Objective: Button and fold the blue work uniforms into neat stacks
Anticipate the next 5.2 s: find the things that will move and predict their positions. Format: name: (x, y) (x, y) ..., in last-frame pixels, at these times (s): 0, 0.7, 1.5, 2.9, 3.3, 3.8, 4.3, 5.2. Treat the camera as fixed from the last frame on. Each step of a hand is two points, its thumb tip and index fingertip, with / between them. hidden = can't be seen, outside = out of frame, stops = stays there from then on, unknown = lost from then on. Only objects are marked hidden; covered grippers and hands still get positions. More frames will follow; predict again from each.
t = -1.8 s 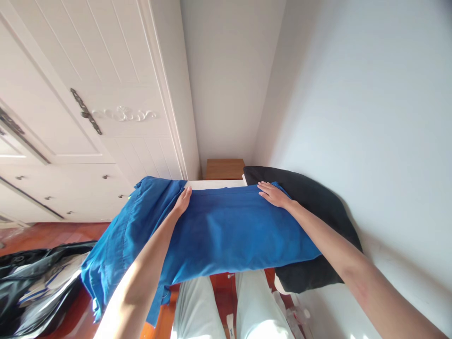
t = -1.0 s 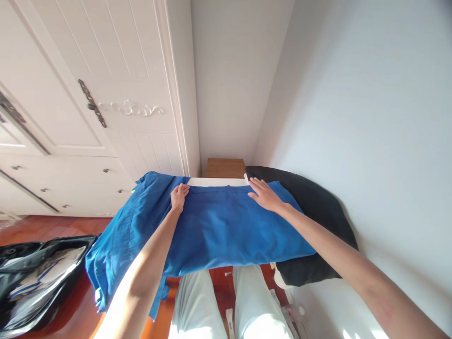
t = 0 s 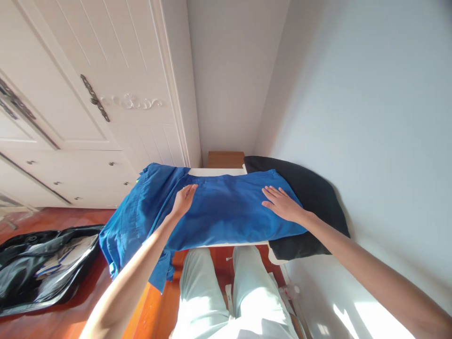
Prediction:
folded blue work uniform: (232, 209) (232, 209) (232, 210) (229, 210) (228, 209) (228, 210) (227, 211) (212, 222)
left hand: (198, 188)/(201, 187) (199, 230)/(198, 215) (157, 244)/(151, 246) (177, 241)/(178, 234) (179, 235)/(178, 223) (176, 228)/(171, 221) (170, 226)/(166, 219) (173, 233)/(169, 226)
right hand: (260, 204)/(257, 190) (282, 244)/(273, 224) (242, 243)/(235, 245) (304, 226)/(310, 231) (310, 221)/(306, 224) (289, 180)/(279, 187) (262, 175)/(262, 171) (236, 214)/(221, 209)

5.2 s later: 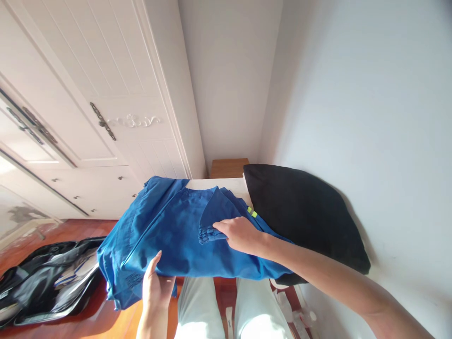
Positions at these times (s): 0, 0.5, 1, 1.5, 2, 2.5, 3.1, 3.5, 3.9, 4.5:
folded blue work uniform: (205, 240) (220, 233) (221, 232) (214, 239) (217, 240) (210, 234) (212, 239) (215, 235) stops
left hand: (163, 252)/(160, 244) (167, 260)/(166, 251) (243, 262)/(246, 262) (247, 290)/(251, 302) (180, 205)/(175, 201) (191, 221)/(191, 210) (163, 199)/(160, 199) (159, 200)/(157, 197) (158, 212)/(152, 208) (161, 197)/(156, 195)
right hand: (228, 232)/(212, 226) (278, 195)/(280, 192) (266, 295)/(257, 287) (219, 205)/(213, 201) (191, 198)/(189, 183) (193, 198)/(192, 201) (186, 195)/(185, 190) (248, 190)/(252, 178) (256, 190)/(258, 188) (248, 184)/(252, 185)

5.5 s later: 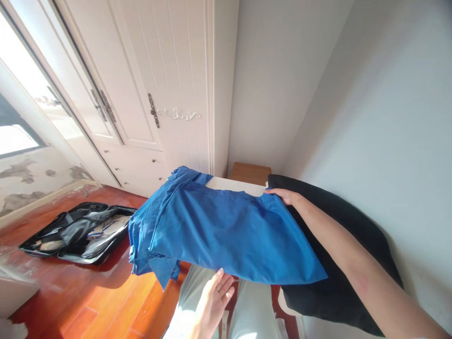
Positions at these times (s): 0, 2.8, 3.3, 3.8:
left hand: (220, 272)/(221, 271) (165, 251)/(166, 247) (174, 238)/(173, 237) (172, 224)/(169, 217)

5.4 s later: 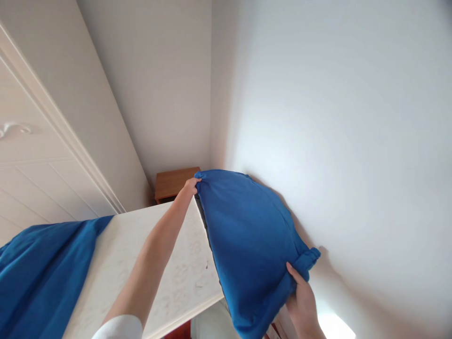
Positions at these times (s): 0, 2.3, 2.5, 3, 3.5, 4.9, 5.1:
folded blue work uniform: (251, 240) (240, 228) stops
blue work jacket with yellow stripes: (42, 273) (42, 273) (42, 273) (42, 273) outside (156, 284) (152, 298)
left hand: (201, 173)/(203, 174) (267, 280)/(254, 243) (268, 279)/(253, 245) outside/(137, 323) outside outside outside
right hand: (287, 263)/(286, 257) (226, 178)/(233, 183) (218, 181)/(222, 181) (210, 220)/(206, 212) outside unknown

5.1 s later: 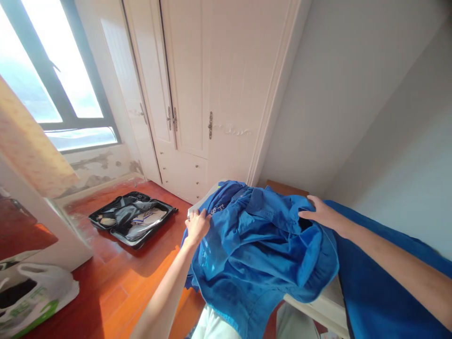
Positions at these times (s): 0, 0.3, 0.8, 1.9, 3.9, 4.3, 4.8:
blue work jacket with yellow stripes: (261, 250) (251, 255) (256, 254) (269, 261) (282, 213) (307, 228) (314, 259)
left hand: (210, 213)/(208, 210) (223, 214)/(220, 208) (220, 213)/(215, 204) (240, 262)/(229, 247) unknown
right hand: (298, 208)/(302, 195) (251, 237)/(242, 203) (259, 223)/(251, 226) (268, 239)/(261, 217) unknown

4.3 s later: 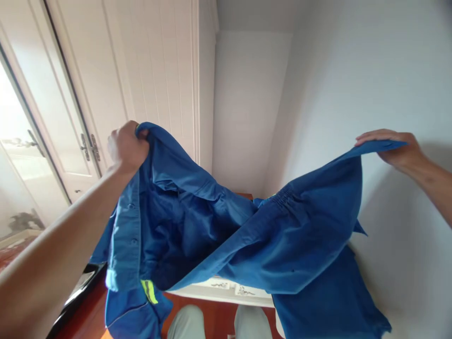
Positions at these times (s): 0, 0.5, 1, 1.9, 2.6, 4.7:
blue work jacket with yellow stripes: (226, 231) (239, 255) (247, 264) (252, 272) (264, 258) (206, 163)
left hand: (148, 131)/(137, 138) (186, 169)/(169, 171) unknown
right hand: (357, 146)/(353, 148) (275, 218)/(261, 221) (252, 236)/(240, 227) (256, 247)/(241, 228) (308, 193)/(290, 186) unknown

